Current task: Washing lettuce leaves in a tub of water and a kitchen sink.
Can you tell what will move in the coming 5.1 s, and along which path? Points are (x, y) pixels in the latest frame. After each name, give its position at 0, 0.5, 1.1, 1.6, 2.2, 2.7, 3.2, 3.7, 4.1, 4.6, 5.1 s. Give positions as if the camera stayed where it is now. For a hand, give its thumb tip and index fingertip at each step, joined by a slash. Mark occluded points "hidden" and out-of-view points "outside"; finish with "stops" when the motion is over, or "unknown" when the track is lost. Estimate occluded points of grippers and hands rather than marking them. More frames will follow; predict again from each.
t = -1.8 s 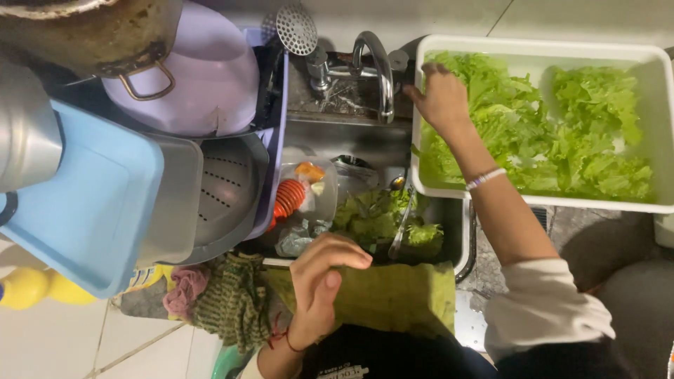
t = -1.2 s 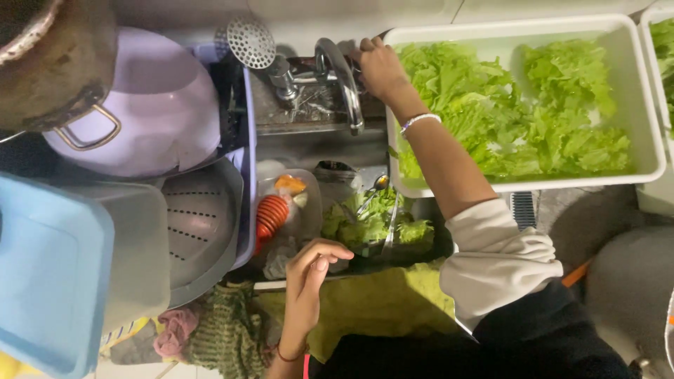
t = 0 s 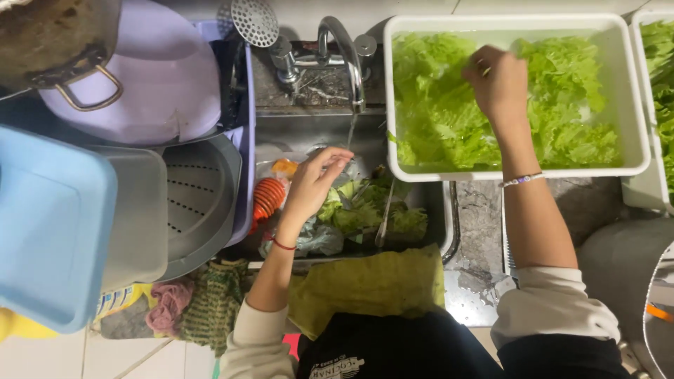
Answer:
small green lettuce leaf: hidden hidden hidden (453, 120) (364, 130) (356, 133) (351, 144) (341, 152) (430, 115) hidden hidden
left hand: (343, 163)/(348, 157) (344, 191)/(351, 186) (344, 208)/(353, 197) (339, 203)/(349, 194) (355, 137)/(347, 106) (355, 119)/(345, 110) (341, 129)/(343, 121) (339, 140)/(338, 124) (328, 143)/(333, 129) (328, 166)/(333, 158) (325, 168)/(329, 160)
right hand: (463, 72)/(471, 61) (361, 63)/(371, 43) (360, 64)/(356, 41) (451, 122)/(450, 103) (381, 108)/(384, 105) (359, 120)/(358, 115) (353, 129)/(355, 122) (343, 141)/(345, 132) (451, 102)/(446, 100) (645, 74)/(653, 68) (524, 88)/(529, 72)

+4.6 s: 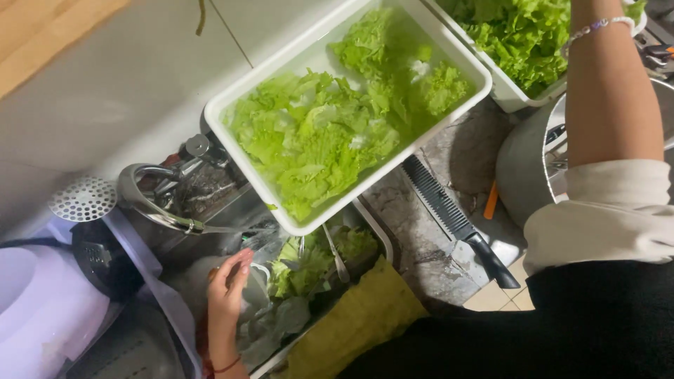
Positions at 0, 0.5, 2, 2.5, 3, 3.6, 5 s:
large long-stemmed lettuce leaf: hidden (355, 114) (345, 121) (295, 112) (232, 223) (234, 220) (232, 204)
left hand: (245, 266)/(247, 253) (242, 273)/(243, 259) (254, 282)/(248, 258) (243, 254)/(218, 226) (215, 200)/(208, 209) (235, 203)/(216, 202) (210, 195)/(210, 190)
right hand: (450, 24)/(453, 14) (369, 88)/(365, 71) (335, 107)/(333, 91) (298, 75)/(298, 74) (240, 184)/(244, 185) (226, 195)/(220, 188) (234, 185)/(230, 159)

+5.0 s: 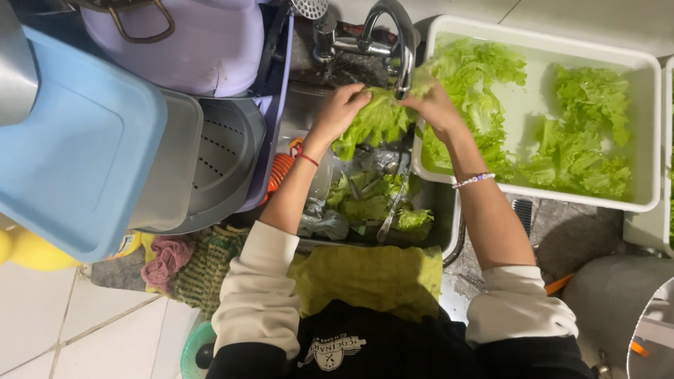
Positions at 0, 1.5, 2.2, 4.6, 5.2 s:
large long-stemmed lettuce leaf: (381, 116) (379, 104) (390, 103) hidden hidden
left hand: (369, 94)/(368, 91) (358, 115)/(336, 102) (379, 129)/(370, 109) (328, 175)/(335, 163) (336, 178)/(342, 164)
right hand: (394, 103)/(400, 83) (408, 89)/(407, 84) (414, 90)/(420, 86) unknown

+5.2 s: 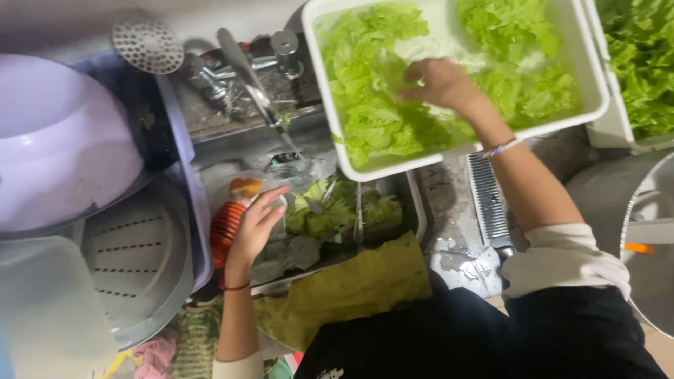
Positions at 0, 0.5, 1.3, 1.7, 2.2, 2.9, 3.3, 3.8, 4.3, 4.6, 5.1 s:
broad ruffled lettuce leaf: (427, 124) (415, 111) (417, 122) (413, 113) (315, 121) (294, 135) (287, 133) (297, 120) (308, 132) (297, 131) (297, 129)
left hand: (282, 207)/(286, 188) (268, 213)/(272, 193) (274, 209)/(278, 189) (277, 208)/(280, 187) (302, 134)/(285, 105) (285, 114)/(283, 113) (278, 123)/(269, 115) (288, 119)/(282, 115) (295, 116)/(289, 108) (292, 111)/(282, 122) (300, 117)/(267, 98)
right hand: (403, 89)/(409, 69) (417, 119)/(416, 87) (437, 115)/(444, 114) (415, 121)/(419, 105) (322, 96)/(327, 87) (297, 119)/(296, 112) (296, 125)/(296, 107) (304, 113)/(323, 90) (311, 112)/(313, 98) (296, 110)/(298, 100) (299, 109)/(302, 108)

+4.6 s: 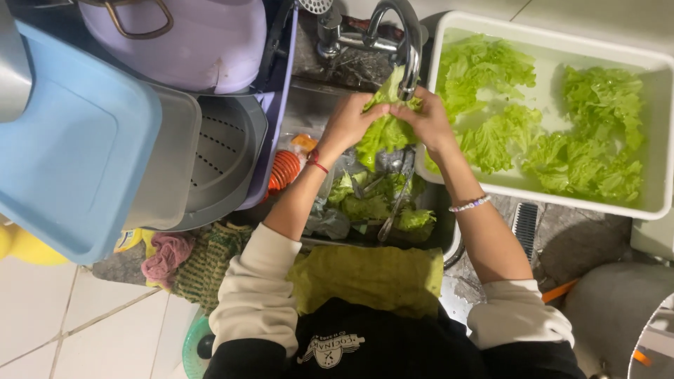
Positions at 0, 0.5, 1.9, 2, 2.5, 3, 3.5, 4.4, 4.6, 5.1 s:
pale white-stemmed lettuce leaf: hidden hidden hidden hidden hidden hidden hidden (489, 128) (480, 123) (470, 134)
left hand: (387, 106)/(370, 112) (391, 114)/(368, 86) (365, 174)/(370, 162) (363, 174)/(368, 162) (359, 175)/(363, 163) (360, 176)/(364, 164) (360, 176)/(363, 166) (361, 178)/(364, 167) stops

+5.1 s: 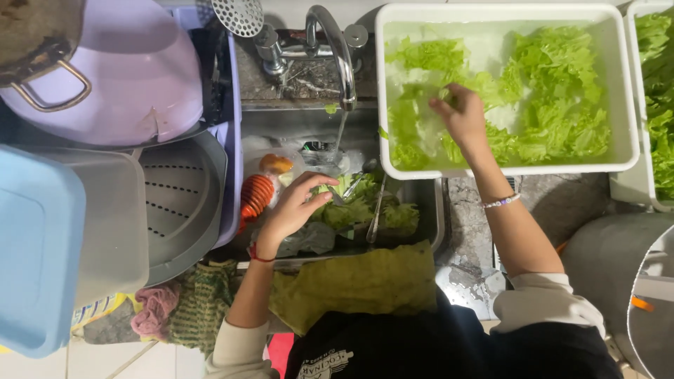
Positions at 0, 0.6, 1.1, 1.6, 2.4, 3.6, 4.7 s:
pale white-stemmed lettuce leaf: (432, 124) (329, 122) (337, 115) (341, 121) (341, 139) hidden hidden
frilly green lettuce leaf: hidden (478, 133) (478, 133) (478, 133) (478, 133) (478, 133) (449, 96)
left hand: (332, 195)/(336, 182) (328, 111)/(322, 119) (324, 100)/(325, 100) (336, 112)/(334, 113) (331, 141)/(325, 115) (311, 179)/(314, 167) (348, 144)/(349, 113)
right hand: (430, 105)/(439, 102) (360, 106)/(364, 91) (354, 120)/(346, 105) (342, 106)/(338, 99) (341, 126)/(339, 114) (589, 87)/(590, 85) (488, 87)/(501, 71)

